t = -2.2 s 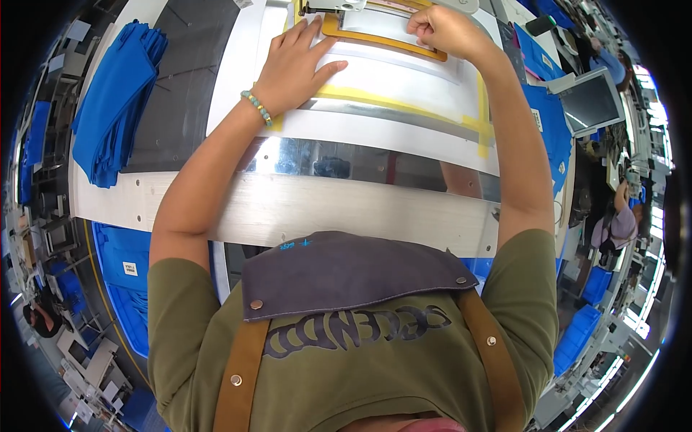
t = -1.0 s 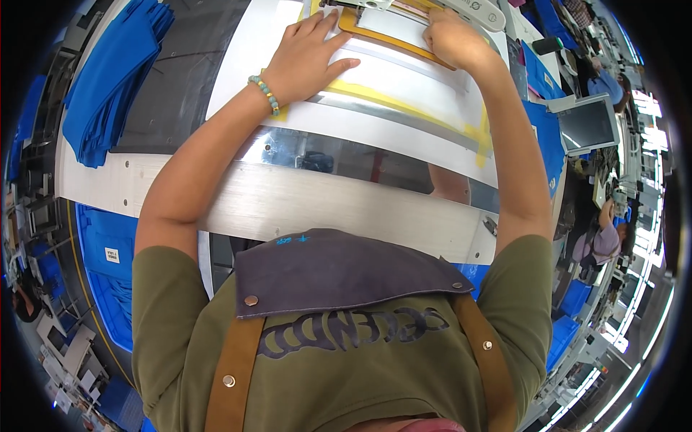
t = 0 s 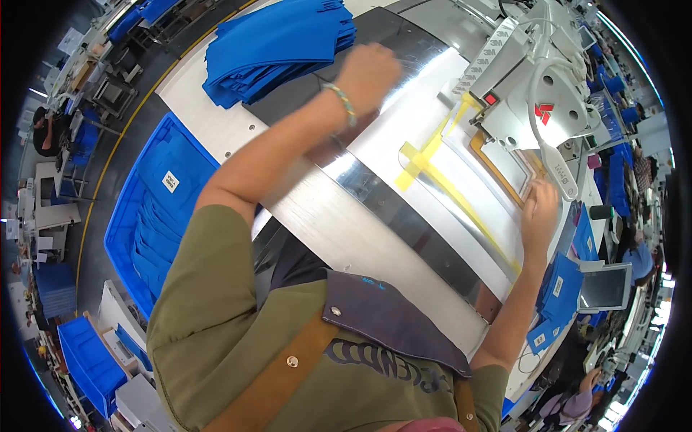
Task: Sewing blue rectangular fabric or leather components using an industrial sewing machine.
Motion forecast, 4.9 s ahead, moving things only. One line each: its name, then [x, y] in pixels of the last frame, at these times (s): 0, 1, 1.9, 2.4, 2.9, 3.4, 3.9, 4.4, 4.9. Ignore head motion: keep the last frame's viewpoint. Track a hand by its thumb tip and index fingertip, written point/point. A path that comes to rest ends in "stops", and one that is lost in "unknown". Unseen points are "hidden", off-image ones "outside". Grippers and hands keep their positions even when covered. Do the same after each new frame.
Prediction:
long blue fabric panel: [276, 41] [366, 73] [410, 102] [502, 164] stops
left hand: [382, 81]/[383, 75] [391, 106]/[401, 101] [320, 101]/[331, 96] [440, 137]/[452, 136] [430, 136]/[443, 132] [431, 151]/[447, 136] [428, 148]/[444, 135] [432, 135]/[440, 122] [429, 158]/[446, 137]
right hand: [532, 196]/[529, 188] [516, 195]/[511, 182] [450, 165]/[447, 157] [525, 231]/[526, 225] [525, 247]/[529, 239] [541, 203]/[548, 191] [534, 229]/[539, 215] [517, 243]/[523, 227] [517, 243]/[520, 227]

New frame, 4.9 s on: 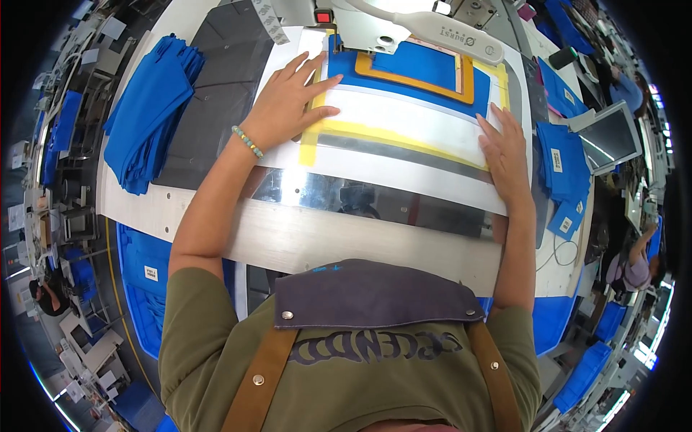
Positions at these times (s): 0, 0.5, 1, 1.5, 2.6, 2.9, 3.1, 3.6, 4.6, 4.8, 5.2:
small blue fabric piece with white label: [561, 160] [561, 160] [561, 160] [554, 158] [405, 65] [410, 65] [408, 63] [410, 62] [402, 52] [405, 53] [411, 67]
left hand: [333, 110]/[338, 78] [322, 107]/[330, 78] [312, 104]/[323, 80] [309, 98]/[323, 77] [357, 71]/[370, 61] [354, 65]/[360, 57] [343, 50]/[344, 40] [348, 57]/[361, 49] [327, 45]/[329, 36] stops
right hand: [483, 139]/[479, 119] [480, 138]/[480, 116] [476, 139]/[476, 121] [560, 154]/[561, 158] [409, 61]/[401, 56] [398, 81]/[377, 73] [393, 82]/[372, 74] [385, 83]/[369, 74] [387, 75]/[370, 65] [387, 75]/[370, 67] [380, 72]/[370, 59]

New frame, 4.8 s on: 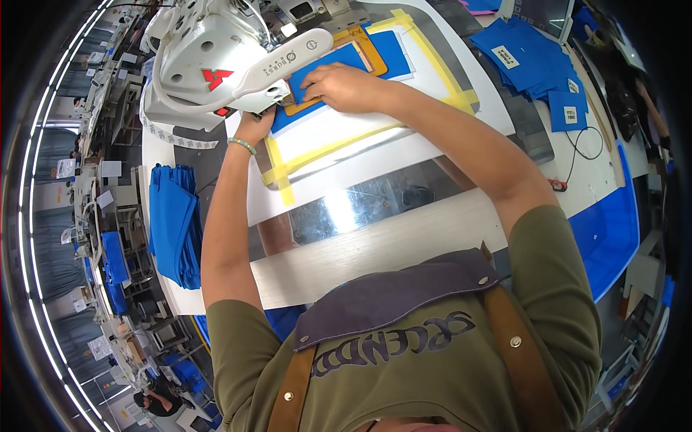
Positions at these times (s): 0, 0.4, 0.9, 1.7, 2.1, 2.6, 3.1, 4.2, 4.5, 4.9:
small blue fabric piece with white label: [324, 68] [333, 78] [336, 101] [336, 108] [337, 106] [328, 109] [301, 120] [275, 139] [276, 136] [273, 132]
left hand: [272, 101]/[270, 91] [271, 101]/[270, 94] [271, 123]/[275, 111] [339, 139]/[345, 116] [352, 128]/[355, 106] [352, 123]/[353, 103] [331, 128]/[327, 109] [296, 150]/[297, 130] [307, 156]/[310, 132] [304, 154]/[309, 131]
right hand: [322, 97]/[306, 100] [315, 99]/[303, 94] [324, 119]/[311, 113] [383, 94]/[370, 82] [380, 94]/[368, 83] [375, 94]/[362, 88] [353, 102]/[343, 99] [337, 129]/[317, 125] [345, 137]/[319, 136] [342, 138]/[316, 134]

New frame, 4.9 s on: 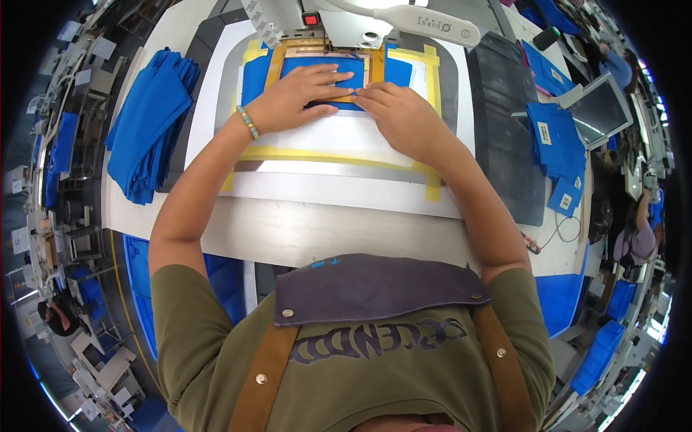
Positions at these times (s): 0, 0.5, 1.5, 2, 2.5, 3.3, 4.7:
long blue fabric panel: [324, 80] [324, 80] [324, 80] [324, 80] [393, 73] [190, 137] hidden
small blue fabric piece with white label: [327, 73] [325, 63] [325, 55] [325, 55] [398, 61] [216, 105] hidden
thin white backing sheet: hidden hidden hidden [324, 102] [378, 96] hidden [378, 61]
left hand: [333, 111]/[349, 93] [339, 94]/[351, 77] [262, 52]/[252, 41] [270, 52]/[260, 37] [333, 55]/[321, 42] [182, 101]/[184, 98] [332, 112]/[335, 80]
right hand: [380, 116]/[360, 100] [401, 88]/[394, 71] [379, 91]/[371, 80] [319, 106]/[318, 95] [390, 103]/[393, 99] [424, 83]/[418, 78] [384, 68]/[394, 73]

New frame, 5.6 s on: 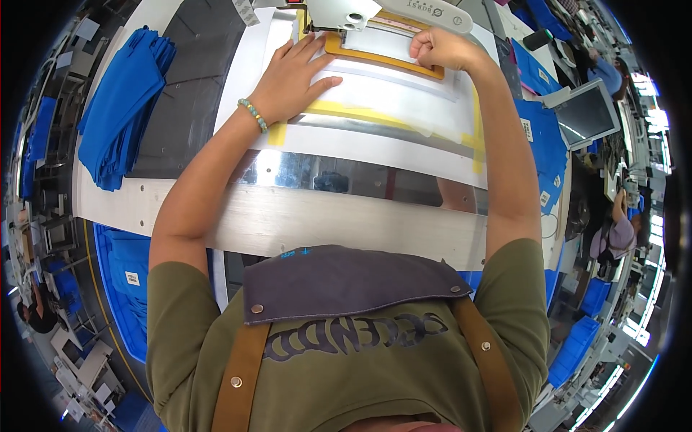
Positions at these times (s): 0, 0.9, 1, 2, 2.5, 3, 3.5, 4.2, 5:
long blue fabric panel: [119, 99] [110, 116] [107, 115] [227, 68] [241, 61] [366, 44] [240, 52] stops
left hand: [335, 80]/[330, 54] [157, 87]/[155, 75] [152, 91]/[151, 79] [270, 94]/[272, 87] [176, 121]/[179, 109] [279, 63]/[287, 55] [168, 104]/[172, 92] [288, 107]/[293, 84] [184, 95]/[190, 75]
right hand: [421, 64]/[417, 59] [441, 49]/[433, 52] [441, 49]/[432, 52] [302, 86]/[301, 76] [327, 81]/[327, 82] [437, 90]/[436, 86] [438, 57]/[438, 56] [400, 43]/[387, 32] [382, 11]/[369, 19]

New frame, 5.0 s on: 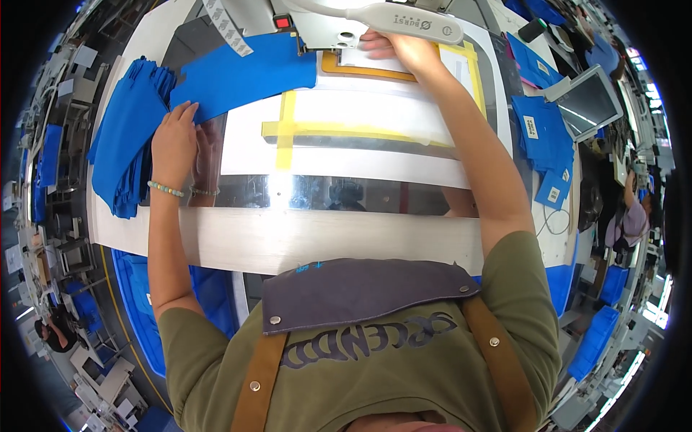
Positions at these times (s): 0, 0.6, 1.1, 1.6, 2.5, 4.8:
long blue fabric panel: [244, 76] [240, 72] [299, 61] [376, 59] [379, 61] [367, 70]
small blue fabric piece with white label: [536, 127] [536, 127] [536, 127] [536, 127] [536, 127] [402, 57]
thin white backing sheet: [368, 56] [390, 58] [390, 58] hidden hidden hidden
left hand: [189, 123]/[193, 102] [180, 128]/[187, 108] [227, 97]/[227, 94] [293, 84]/[300, 75] [298, 108]/[304, 81] [80, 126]/[105, 80]
right hand: [374, 22]/[363, 30] [314, 94]/[308, 91] [382, 90]/[381, 90] [451, 101]/[446, 94] [441, 123]/[448, 101] [410, 52]/[406, 46]

